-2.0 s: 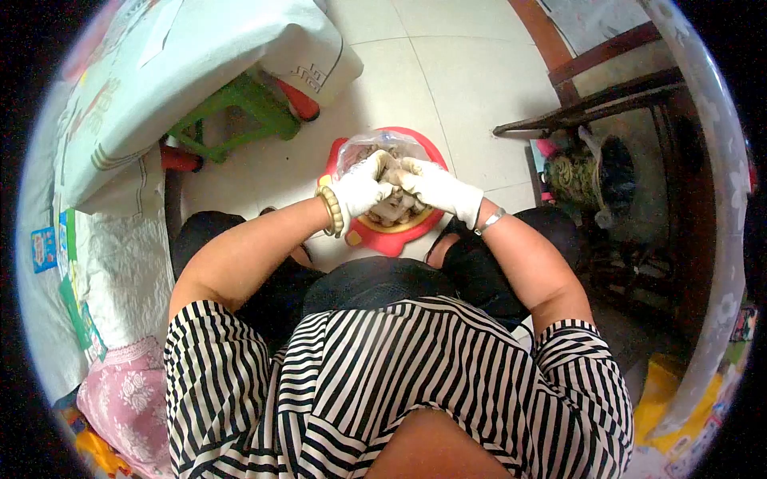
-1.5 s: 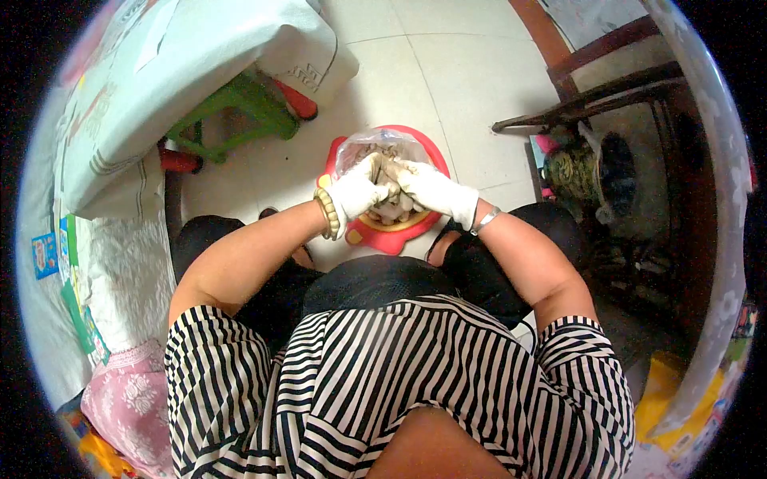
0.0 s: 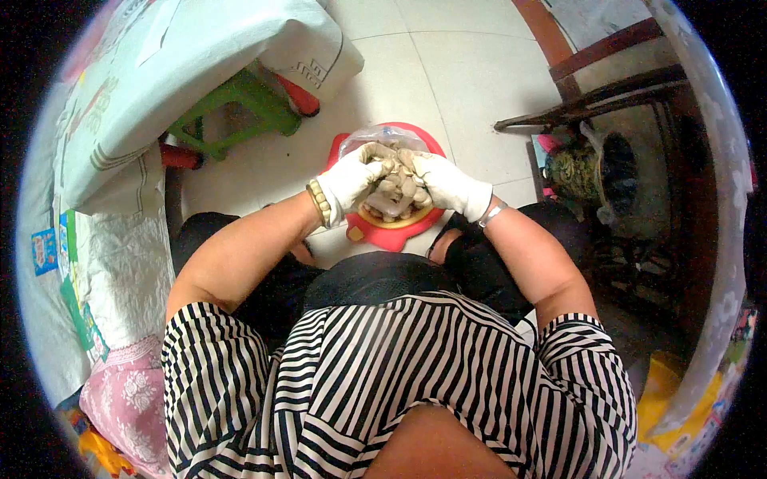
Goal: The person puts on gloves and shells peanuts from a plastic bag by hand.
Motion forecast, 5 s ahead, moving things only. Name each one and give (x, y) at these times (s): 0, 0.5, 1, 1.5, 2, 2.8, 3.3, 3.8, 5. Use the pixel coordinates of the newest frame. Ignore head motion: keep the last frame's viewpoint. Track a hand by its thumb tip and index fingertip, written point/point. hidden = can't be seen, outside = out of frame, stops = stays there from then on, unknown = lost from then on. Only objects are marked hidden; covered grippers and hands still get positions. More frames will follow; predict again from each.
left hand: (392, 161)/(396, 157) (387, 161)/(391, 158) (387, 158)/(394, 154) (396, 166)/(397, 161) (393, 156)/(406, 156) (385, 142)/(401, 149) (394, 161)/(398, 158) (385, 153)/(389, 153) (393, 151)/(401, 154)
right hand: (407, 157)/(393, 169) (394, 170)/(385, 174) (394, 176)/(389, 170) (395, 179)/(390, 173) (391, 180)/(389, 174) (399, 184)/(390, 170) (399, 172)/(392, 165) (409, 159)/(393, 149) (400, 167)/(387, 145)

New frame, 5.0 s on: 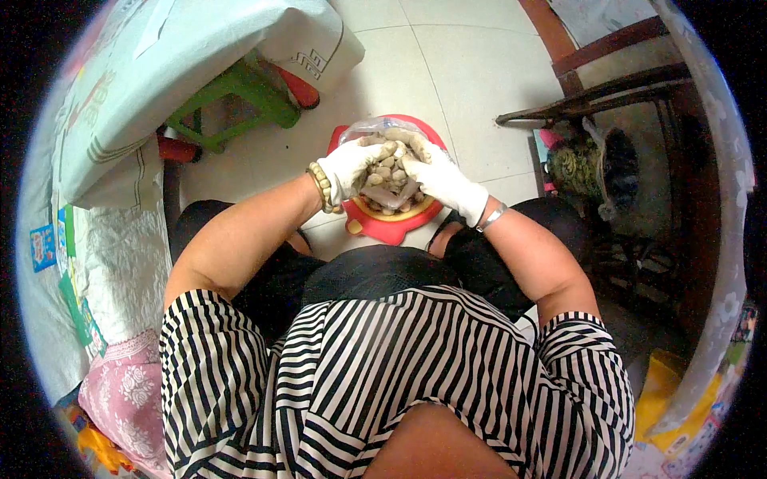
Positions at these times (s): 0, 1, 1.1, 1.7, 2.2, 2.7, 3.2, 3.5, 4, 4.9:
right hand: (402, 159)/(389, 137) (398, 157)/(400, 144) (398, 157)/(399, 145) (406, 145)/(401, 136) (404, 148)/(400, 137) (401, 158)/(400, 145) (405, 159)/(403, 147) (405, 153)/(402, 142) stops

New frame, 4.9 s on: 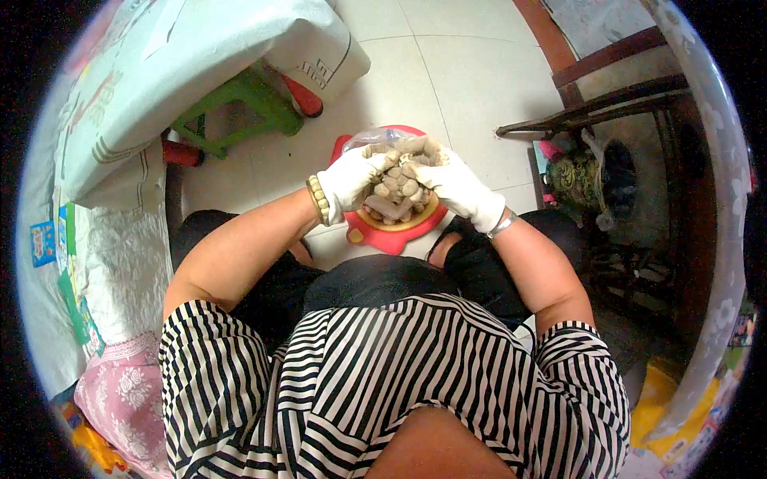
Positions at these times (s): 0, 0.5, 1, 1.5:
right hand: (410, 161)/(402, 153) (405, 168)/(398, 154) stops

